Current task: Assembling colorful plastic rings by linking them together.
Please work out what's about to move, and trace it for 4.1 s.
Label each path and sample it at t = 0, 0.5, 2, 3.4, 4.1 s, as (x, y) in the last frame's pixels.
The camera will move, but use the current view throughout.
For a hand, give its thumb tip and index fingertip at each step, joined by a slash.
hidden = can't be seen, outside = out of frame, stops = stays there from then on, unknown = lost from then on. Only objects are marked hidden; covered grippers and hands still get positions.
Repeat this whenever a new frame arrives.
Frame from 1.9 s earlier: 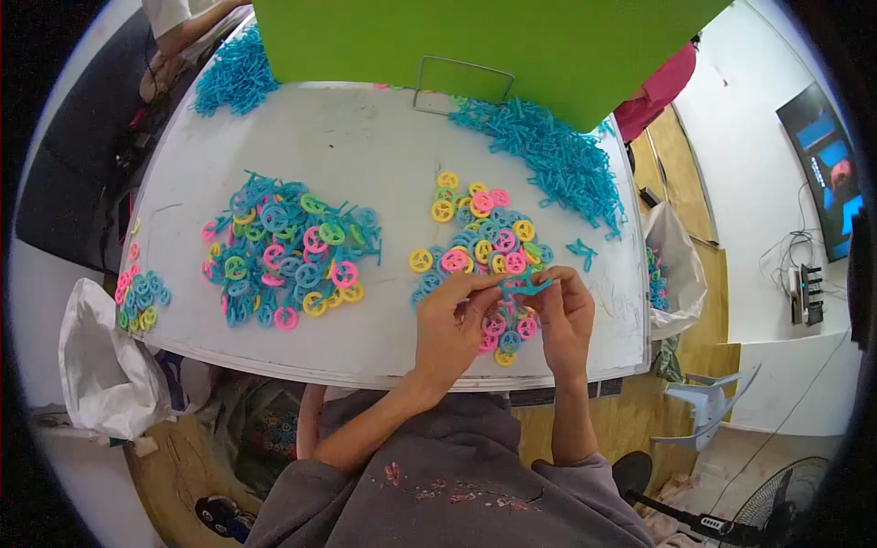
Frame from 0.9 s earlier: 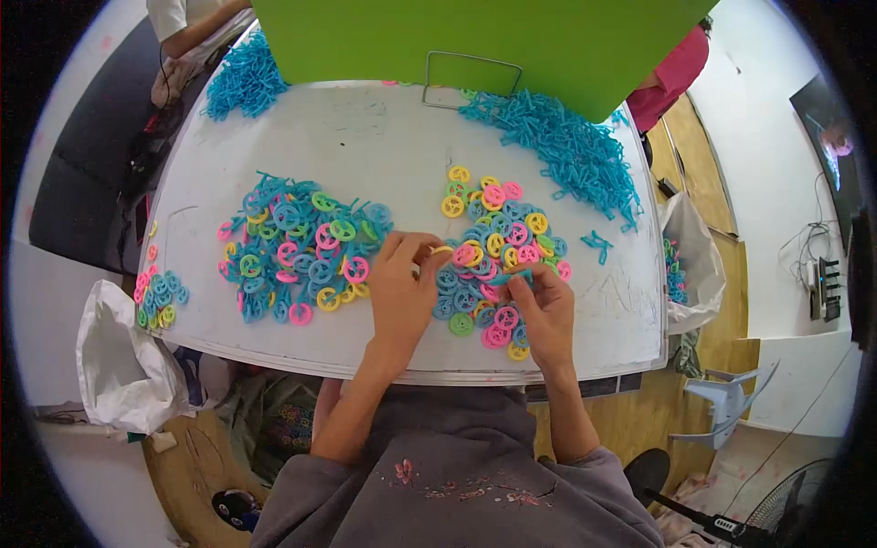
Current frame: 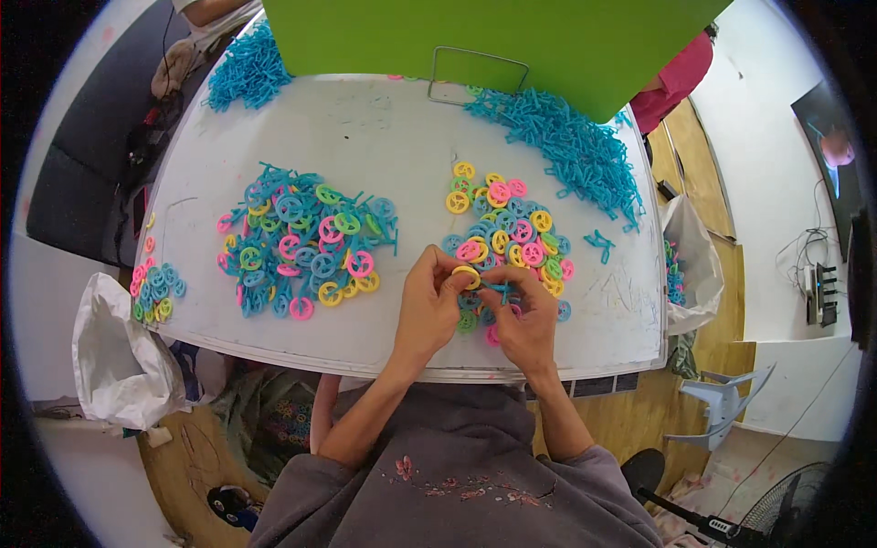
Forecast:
blue plastic connector frame: (496, 288) (497, 282) (508, 307) (505, 274) (507, 276)
yellow plastic ring: (466, 277) (481, 272) (503, 285) hidden (544, 284)
yellow plastic ring: (458, 201) (458, 201) (458, 201) (477, 261) (483, 263)
left hand: (468, 269)/(463, 271) (471, 266)/(474, 259) (492, 264)/(498, 254) (476, 265)/(480, 253) (472, 265)/(479, 254)
right hand: (483, 294)/(487, 275) (491, 287)/(498, 263) (515, 309)/(511, 282) (513, 281)/(513, 264) (509, 284)/(512, 267)

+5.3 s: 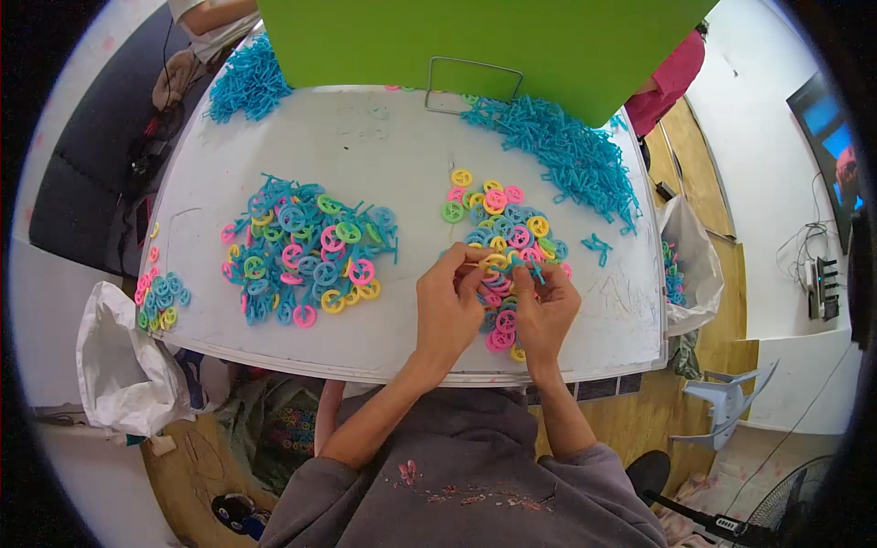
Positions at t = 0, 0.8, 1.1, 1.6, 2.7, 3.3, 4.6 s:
blue plastic connector frame: (526, 266) (336, 200) (341, 182) (332, 205) stops
yellow plastic ring: (495, 263) (316, 219) (315, 191) (311, 195) stops
blue plastic connector frame: (598, 247) (598, 247) (598, 247) (598, 247) (571, 240) (505, 265) (507, 265)
green plastic ring: (452, 212) (452, 212) (452, 212) (452, 212) (445, 209) (471, 262) (475, 267)
left hand: (481, 269)/(489, 258) (580, 537)/(632, 519) (670, 547)/(696, 527) (636, 498)/(663, 481) (446, 217)/(442, 196) (477, 258)/(471, 259) (460, 262)/(472, 259)
right hand: (518, 268)/(521, 266) (332, 205)/(349, 194) (336, 204)/(355, 196) (346, 233)/(338, 208) (565, 257)/(564, 254) (502, 279)/(503, 259) (501, 265)/(494, 266)

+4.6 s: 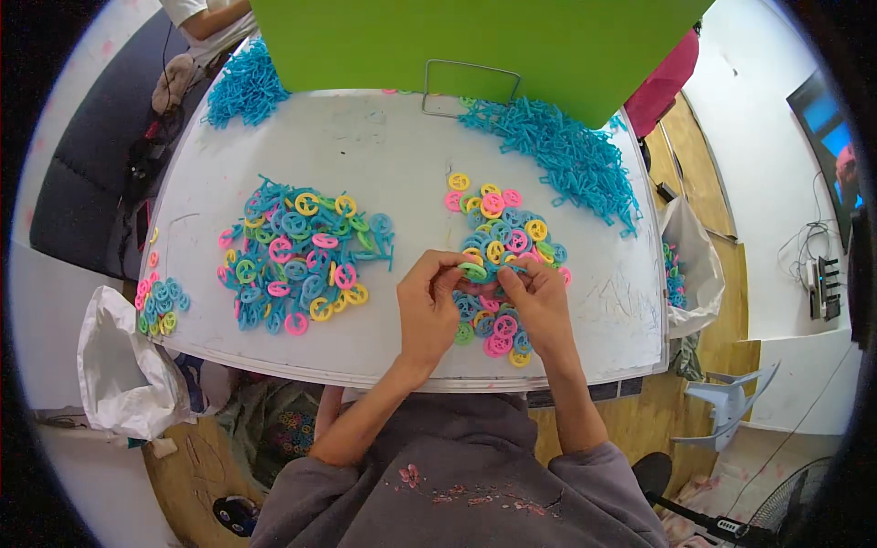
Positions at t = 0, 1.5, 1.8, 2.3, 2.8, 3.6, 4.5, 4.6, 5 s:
blue plastic connector frame: (504, 270) (553, 252) (549, 243) (536, 241) (534, 241) (505, 257) stops
green plastic ring: (473, 271) (534, 284) hidden hidden hidden hidden hidden hidden hidden
green plastic ring: hidden hidden hidden hidden (470, 220) (474, 252) (478, 260) stops
left hand: (458, 266)/(470, 263) (467, 201)/(463, 192) (477, 202)/(471, 198) (481, 214)/(481, 209) (468, 214)/(471, 202) (474, 250)/(482, 238) stops
right hand: (500, 269)/(492, 270) (542, 256)/(544, 233) (540, 249)/(537, 237) (531, 244)/(530, 239) (527, 248)/(528, 235) (497, 267)/(499, 254) (497, 268)/(502, 252) (493, 270)/(499, 255) (492, 266)/(498, 264)

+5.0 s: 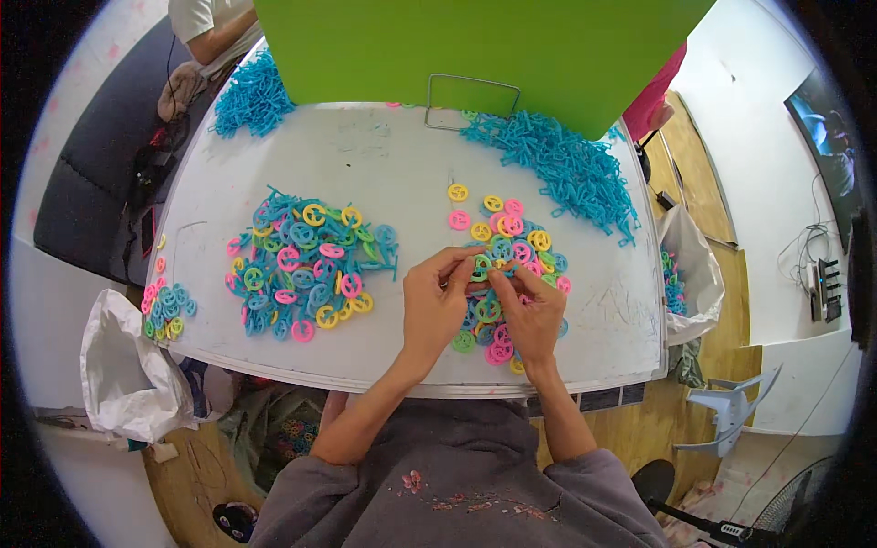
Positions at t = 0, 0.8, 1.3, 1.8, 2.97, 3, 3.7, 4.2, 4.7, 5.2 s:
blue plastic connector frame: (503, 273) (506, 283) (306, 243) hidden hidden hidden hidden hidden hidden hidden
green plastic ring: (480, 267) (485, 273) (287, 232) (294, 237) stops
blue plastic connector frame: hidden (628, 240) (628, 240) (614, 242) (543, 296) (540, 297) (509, 305) (523, 292) (521, 292) (512, 285)
pink plastic ring: (465, 276) (465, 276) (465, 276) (465, 276) (461, 273) (461, 274) (474, 290) (492, 287) stops
left hand: (472, 262)/(485, 251) (479, 274)/(492, 259) (292, 237)/(288, 215) (366, 247)/(369, 226) (463, 270)/(459, 257) (465, 272)/(460, 261) (480, 288)/(473, 287) (483, 283)/(483, 283) (467, 286)/(484, 279) (461, 282)/(481, 276)
right hand: (493, 276)/(498, 274) (507, 285)/(511, 269) (631, 238)/(640, 231) (627, 236)/(632, 241) (539, 287)/(534, 275) (538, 285)/(532, 274) (516, 312)/(504, 298) (508, 300)/(510, 289) (505, 300)/(505, 287) (502, 290)/(495, 287)

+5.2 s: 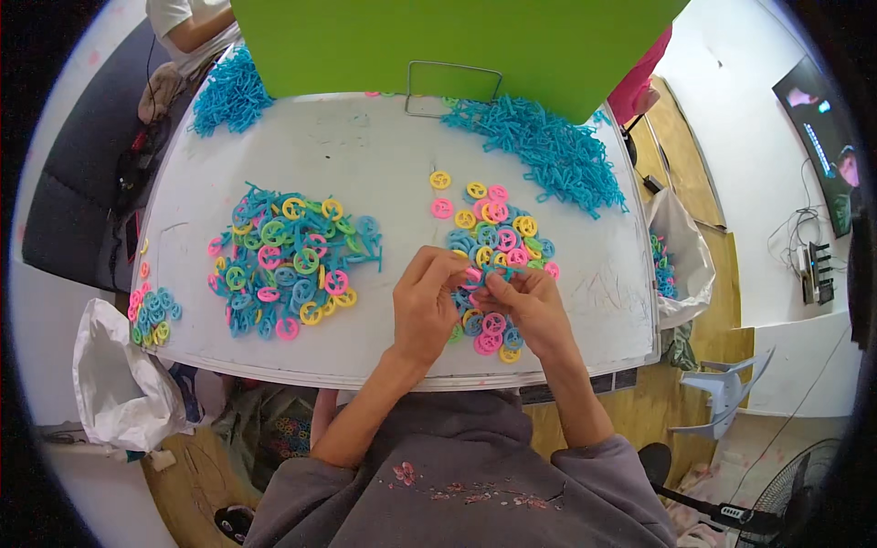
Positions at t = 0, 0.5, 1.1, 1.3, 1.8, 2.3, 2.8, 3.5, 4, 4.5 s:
blue plastic connector frame: (499, 273) (498, 276) (498, 272) (504, 267) (540, 255) (512, 264) (499, 265) (487, 272) (488, 272) (454, 283)
pink plastic ring: (441, 208) (441, 208) (441, 208) (441, 208) (442, 209) (475, 262) (467, 260) (465, 268) (466, 271) (429, 272)
left hand: (446, 271)/(466, 264) (445, 273)/(462, 264) (465, 285)/(469, 271) (474, 291)/(483, 277) (437, 210)/(437, 197) (477, 255)/(472, 258) (470, 257)/(465, 258) (453, 262)/(463, 248) (453, 260)/(463, 247) (434, 272)/(442, 255)
right hand: (488, 278)/(481, 275) (487, 278)/(480, 277) (492, 281)/(496, 264) (494, 277)/(502, 245) (521, 258)/(512, 250) (497, 269)/(502, 261) (481, 270)/(493, 246) (483, 275)/(486, 264) (484, 275)/(486, 265) (486, 283)/(481, 266)

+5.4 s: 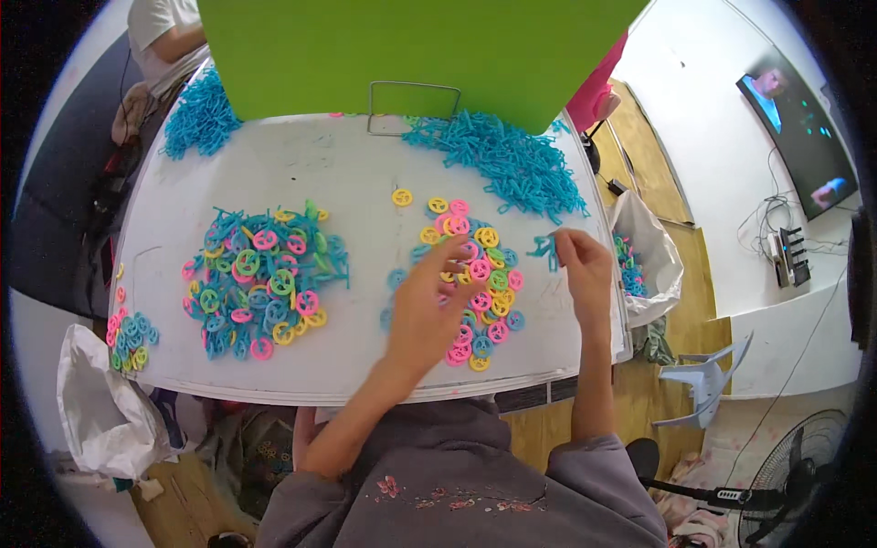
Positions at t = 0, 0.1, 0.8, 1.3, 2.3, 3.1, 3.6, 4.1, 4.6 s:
blue plastic connector frame: (545, 249) (531, 260) (498, 278) (466, 295) (465, 288) (465, 287) (463, 289) (499, 263) (469, 273)
yellow plastic ring: (420, 276) (420, 276) (423, 274) (428, 287) (435, 285) (437, 283) (451, 303) (478, 293) hidden
yellow plastic ring: (430, 236) (430, 236) (430, 236) (430, 236) (430, 236) (430, 236) (430, 236) (430, 236) (437, 271)
left hand: (471, 282)/(466, 247) (490, 283)/(482, 251) (418, 278)/(408, 265) (429, 284)/(419, 280) (421, 285)/(428, 275) (426, 286)/(428, 281) (444, 308)/(447, 297) (429, 234)/(419, 225) (437, 271)/(436, 265)
right hand: (558, 234)/(550, 236) (543, 242)/(532, 246) (484, 283)/(485, 275) (466, 304)/(459, 288) (450, 296)/(453, 282) (456, 289)/(461, 277) (473, 294)/(478, 263) (491, 277)/(504, 245) (469, 283)/(470, 267)

